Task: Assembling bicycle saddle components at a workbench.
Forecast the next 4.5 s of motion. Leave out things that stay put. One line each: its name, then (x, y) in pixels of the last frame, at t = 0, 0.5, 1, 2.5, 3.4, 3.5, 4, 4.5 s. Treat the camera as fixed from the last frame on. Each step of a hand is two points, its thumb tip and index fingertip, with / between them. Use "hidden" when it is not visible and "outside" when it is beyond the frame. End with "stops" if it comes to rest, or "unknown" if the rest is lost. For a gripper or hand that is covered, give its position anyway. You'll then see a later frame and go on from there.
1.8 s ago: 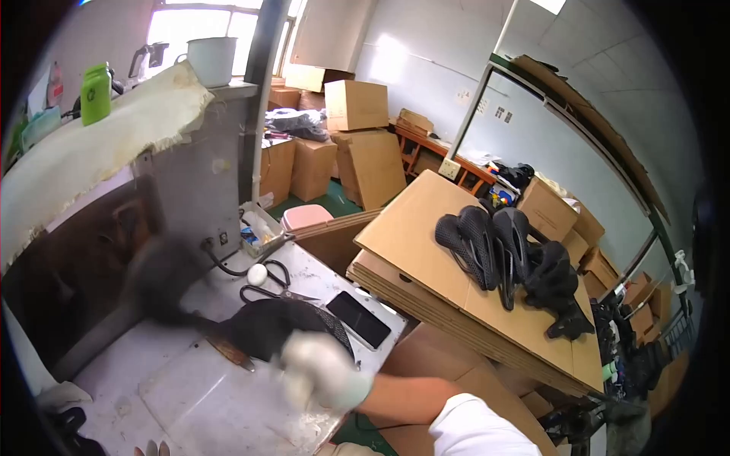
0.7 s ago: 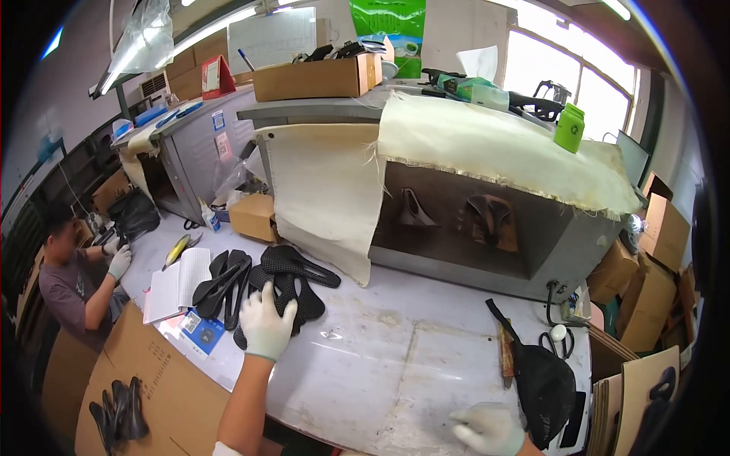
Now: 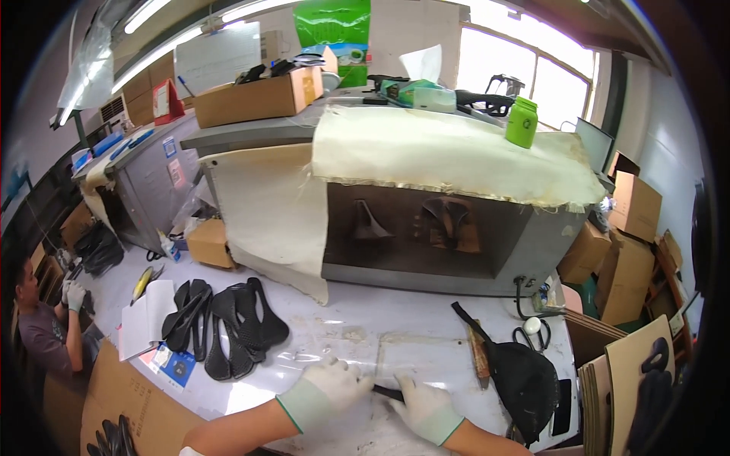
black honeycomb saddle pad: (376, 389) (443, 390) (506, 294) hidden hidden hidden (440, 220) (440, 220)
black honeycomb saddle pad: (446, 220) (446, 219) (420, 258) (361, 400) stops
smooth black saddle base with rails: (367, 222) (367, 222) (367, 222) (418, 336) (438, 356) (432, 360) (464, 389) (444, 434)
smooth black saddle base with rails: hidden hidden hidden outside outside outside (303, 401) (378, 225)
left hand: (347, 387)/(353, 376) (453, 254)/(442, 233) (409, 319)/(399, 291) outside outside outside (258, 430)/(273, 421) (344, 291)/(353, 290)
right hand: (393, 398)/(407, 386) (480, 421)/(471, 427) (565, 321)/(543, 332) (474, 331)/(451, 323) (487, 357)/(471, 349) (486, 367)/(471, 357) (507, 408)/(492, 393) outside/(472, 444)

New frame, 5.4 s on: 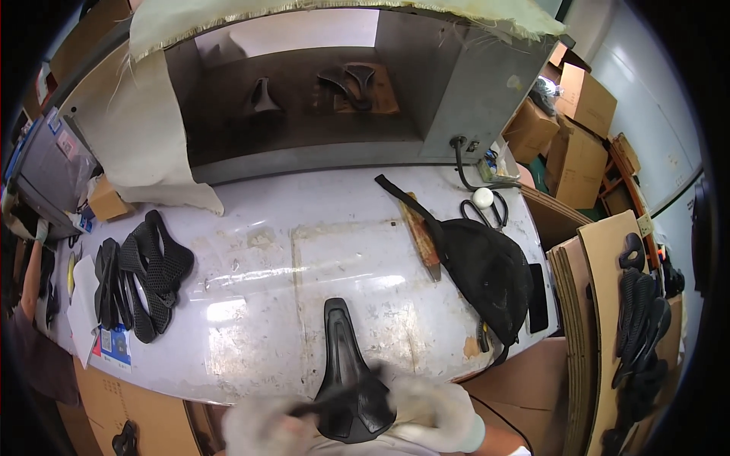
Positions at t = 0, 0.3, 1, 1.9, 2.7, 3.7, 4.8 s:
black honeycomb saddle pad: (340, 396) (349, 356) (352, 360) (352, 374) (356, 384) stops
smooth black saddle base with rails: (348, 370) (354, 381) (353, 370) (352, 381) (354, 391) stops
left hand: (302, 415)/(294, 398) (338, 391)/(331, 342) (339, 383)/(329, 339) (342, 384)/(330, 341) (340, 358)/(344, 318) (344, 354)/(345, 316) outside/(335, 416)
right hand: (390, 427)/(393, 384) (373, 379)/(375, 337) (373, 383)/(369, 343) (362, 385)/(364, 345) (402, 445)/(380, 418) (393, 453)/(376, 425) (395, 422)/(379, 411)

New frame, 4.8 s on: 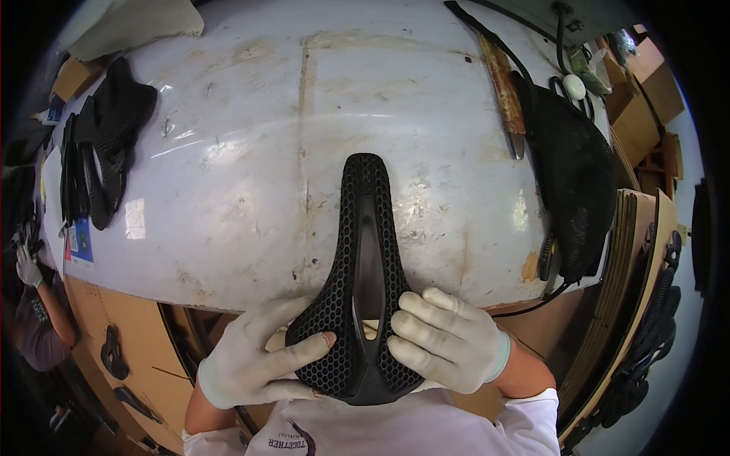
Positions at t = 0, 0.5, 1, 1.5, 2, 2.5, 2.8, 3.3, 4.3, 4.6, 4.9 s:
black honeycomb saddle pad: (364, 291) (363, 293) (363, 291) (359, 286) (361, 280) (358, 329) (366, 364) (353, 369) (323, 407) (319, 397) (289, 390)
smooth black saddle base with rails: (368, 296) (369, 298) (370, 295) (363, 296) (364, 290) (360, 334) (366, 368) (360, 355) (314, 364) (300, 359) (274, 361)
left hand: (319, 398)/(330, 339) (324, 399)/(334, 347) (324, 401)/(333, 352) (328, 366)/(330, 350) (328, 374)/(339, 339) (357, 330)/(348, 266) (362, 374)/(357, 312) (345, 384)/(352, 342) (323, 396)/(334, 379) (311, 391)/(323, 370) (321, 382)/(325, 367)
right hand: (414, 356)/(396, 338) (414, 356)/(395, 337) (412, 353)/(396, 336) (409, 359)/(391, 340) (407, 360)/(387, 340) (412, 399)/(396, 345) (370, 358)/(353, 326) (356, 397)/(362, 334) (329, 447)/(361, 407) (324, 426)/(361, 396) (331, 419)/(360, 391)

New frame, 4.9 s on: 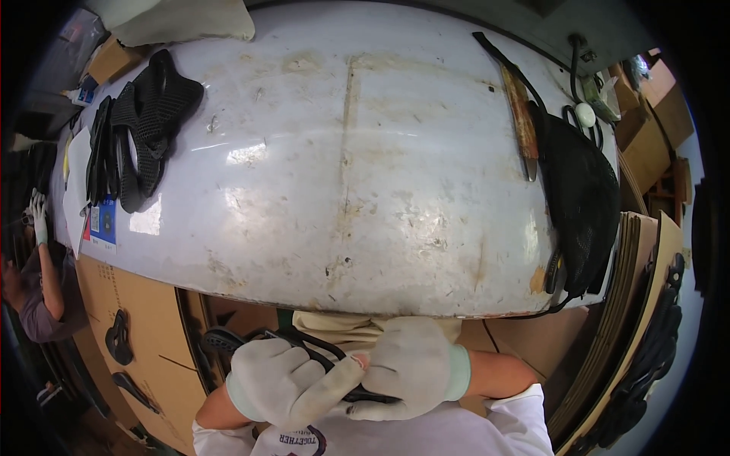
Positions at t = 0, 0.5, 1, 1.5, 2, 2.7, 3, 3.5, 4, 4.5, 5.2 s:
black honeycomb saddle pad: (314, 376) (309, 383) (337, 372) (347, 372) (344, 371) (344, 365) (344, 368) (341, 366) (337, 366) (344, 374) (342, 364)
smooth black saddle base with rails: (302, 348) (300, 350) (325, 347) (344, 343) (350, 331) (350, 324) (348, 325) (348, 331) (348, 334) (346, 336) (346, 329)
left hand: (345, 371)/(354, 353) (162, 373)/(162, 336) (225, 386)/(263, 342) (256, 378)/(290, 348) (295, 412)/(301, 348) (338, 398)/(317, 351) (343, 406)/(317, 353) (305, 394)/(293, 346) (299, 391)/(281, 347) (275, 407)/(278, 353) (278, 382)/(277, 341)
right hand: (350, 407)/(380, 381) (390, 401)/(429, 374) (428, 386)/(440, 352) (432, 398)/(462, 362) (406, 376)/(417, 326) (381, 362)/(408, 324) (388, 346)/(416, 317) (391, 376)/(408, 336) (385, 377)/(408, 339) (402, 388)/(404, 335) (401, 383)/(399, 335)

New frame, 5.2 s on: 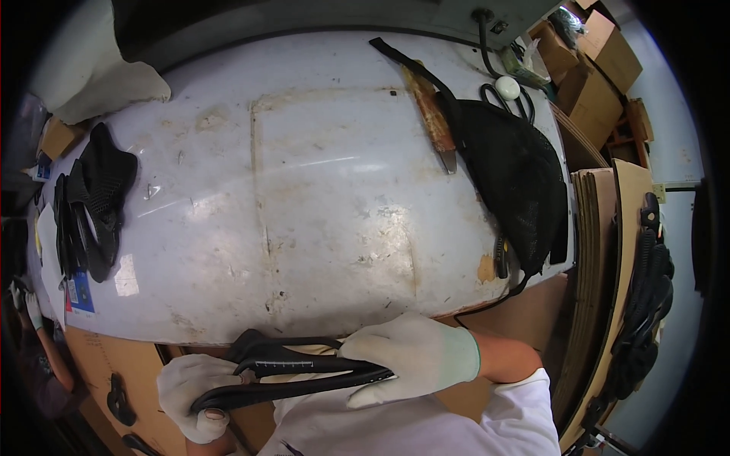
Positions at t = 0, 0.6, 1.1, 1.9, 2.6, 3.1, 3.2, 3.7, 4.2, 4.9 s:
black honeycomb saddle pad: (291, 390) (304, 353) (313, 366) (303, 370) (304, 373) (298, 390) (302, 393) (303, 374) (311, 355) (293, 353)
smooth black saddle base with rails: (287, 358) (296, 326) (298, 334) (297, 340) (294, 342) (283, 354) (290, 356) (287, 333) (308, 309) (301, 308)
left hand: (228, 412)/(234, 378) (204, 412)/(199, 365) (238, 448)/(232, 390) (203, 432)/(214, 382) (213, 435)/(228, 383) (203, 444)/(218, 392) outside/(226, 403) (290, 420)/(268, 374) (293, 377)/(273, 348) (278, 373)/(262, 344)
right hand: (356, 399)/(345, 354) (351, 342)/(370, 257) (350, 345)/(387, 265) (353, 360)/(368, 300) (338, 384)/(368, 311) (358, 388)/(354, 356) (383, 399)/(370, 373) (320, 387)/(335, 318) (331, 363)/(386, 328) (319, 366)/(374, 326)

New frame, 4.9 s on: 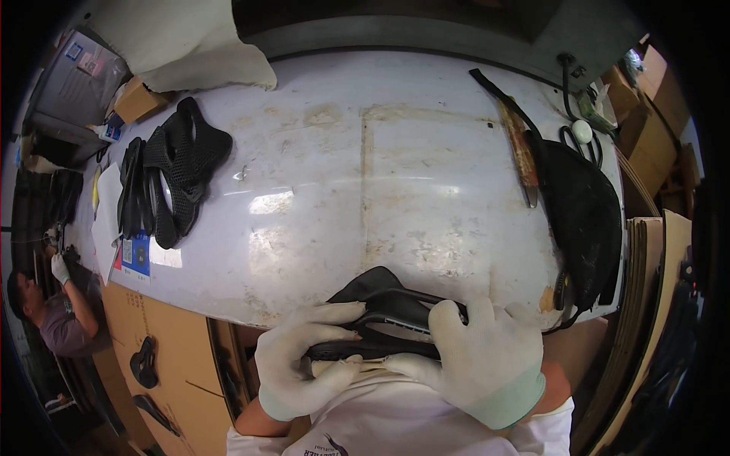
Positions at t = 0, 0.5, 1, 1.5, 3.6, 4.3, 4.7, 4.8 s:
black honeycomb saddle pad: (376, 348) (375, 348) (376, 339) (374, 345) (368, 283) (387, 364) (391, 386) (391, 390)
smooth black saddle base with rails: (394, 308) (394, 308) (395, 300) (391, 302) (396, 289) (402, 353) stops
left hand: (358, 364)/(349, 335) (377, 369)/(343, 348) (364, 366)/(348, 329) (380, 361)/(350, 334) (390, 357)/(364, 281) (364, 398)/(390, 363) (372, 405)/(378, 378) (375, 403)/(377, 374)
right hand: (396, 364)/(454, 334) (449, 334)/(450, 319) (444, 325)/(451, 316) (407, 341)/(450, 326) (421, 328)/(405, 282) (424, 389)/(431, 359) (418, 410)/(429, 376) (416, 411)/(427, 377)

